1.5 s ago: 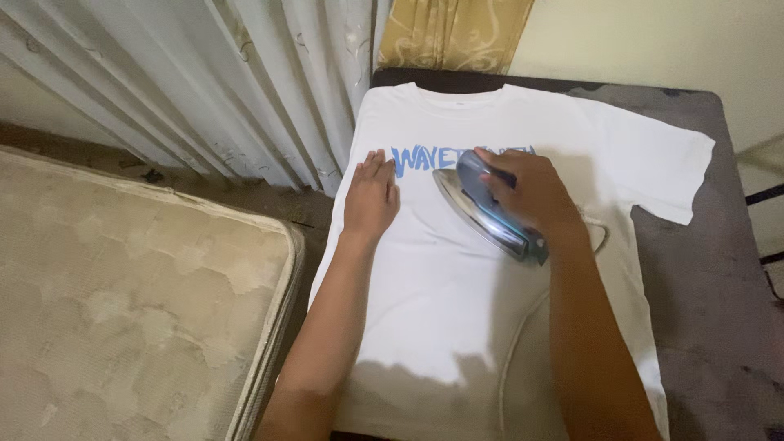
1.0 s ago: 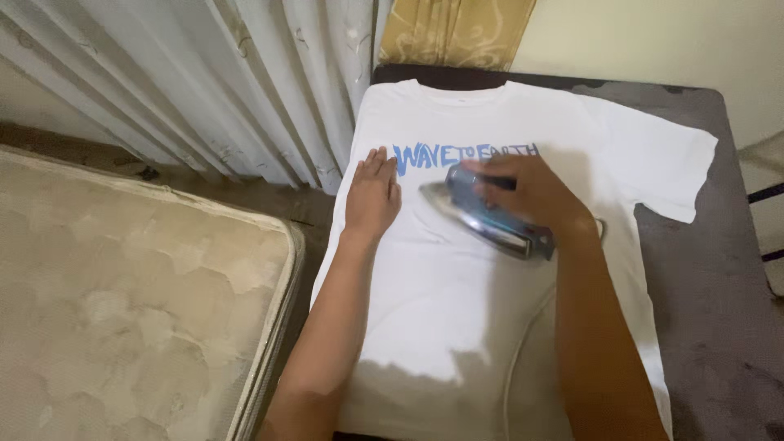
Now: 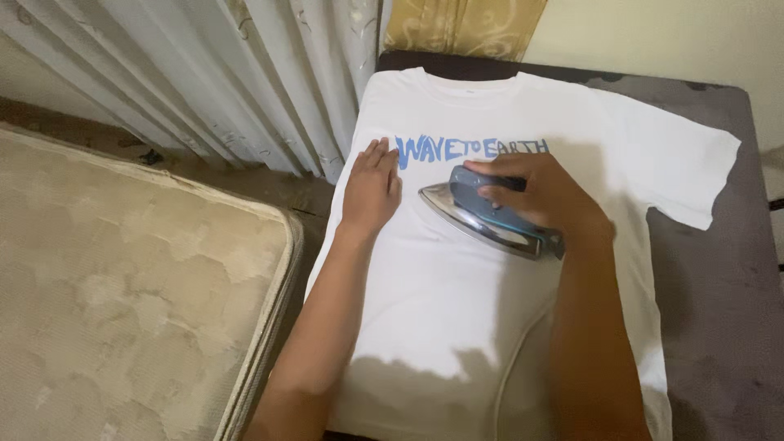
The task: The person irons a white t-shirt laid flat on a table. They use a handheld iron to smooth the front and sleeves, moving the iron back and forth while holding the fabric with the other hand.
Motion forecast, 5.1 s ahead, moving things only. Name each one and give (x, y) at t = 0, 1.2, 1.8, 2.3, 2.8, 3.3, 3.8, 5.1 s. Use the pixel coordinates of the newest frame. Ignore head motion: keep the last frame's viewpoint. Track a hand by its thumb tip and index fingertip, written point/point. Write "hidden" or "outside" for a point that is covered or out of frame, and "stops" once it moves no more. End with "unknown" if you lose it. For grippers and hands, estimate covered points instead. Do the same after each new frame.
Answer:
blue and silver iron: (490, 213) (482, 223) (492, 222) (479, 226) (483, 194) (469, 161) (454, 130) (437, 105)
left hand: (391, 171)/(394, 151) (389, 171)/(392, 150) (390, 171)/(392, 149) (388, 173)/(391, 150) (387, 172)/(389, 149) (393, 172)/(392, 153) (399, 129)/(394, 103) (399, 128)/(389, 101)
right hand: (480, 198)/(464, 162) (470, 212)/(448, 181) (482, 207)/(459, 182) (470, 217)/(445, 185) (477, 173)/(469, 143) (471, 121)/(470, 87) (453, 97)/(450, 67) (428, 67)/(431, 40)

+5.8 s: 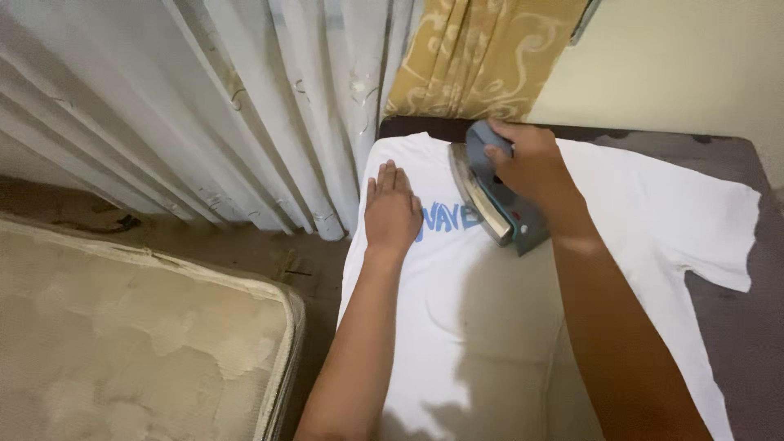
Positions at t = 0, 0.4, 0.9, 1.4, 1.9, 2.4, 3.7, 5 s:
blue and silver iron: (496, 190) (498, 220) (473, 213) (482, 198) (482, 181) (491, 180) (526, 177) (559, 171)
left hand: (412, 198)/(397, 169) (475, 199)/(464, 194) (479, 209)/(464, 179) (510, 151)/(485, 141) (512, 134)/(487, 118) (522, 130)/(499, 118) (562, 131)/(539, 121) (610, 134)/(585, 119)
right hand: (485, 145)/(489, 113) (497, 181)/(513, 138) (547, 174)/(528, 148) (543, 174)/(545, 150) (554, 171)/(549, 149) (564, 166)/(555, 149) (578, 167)/(587, 141) (622, 174)/(624, 147)

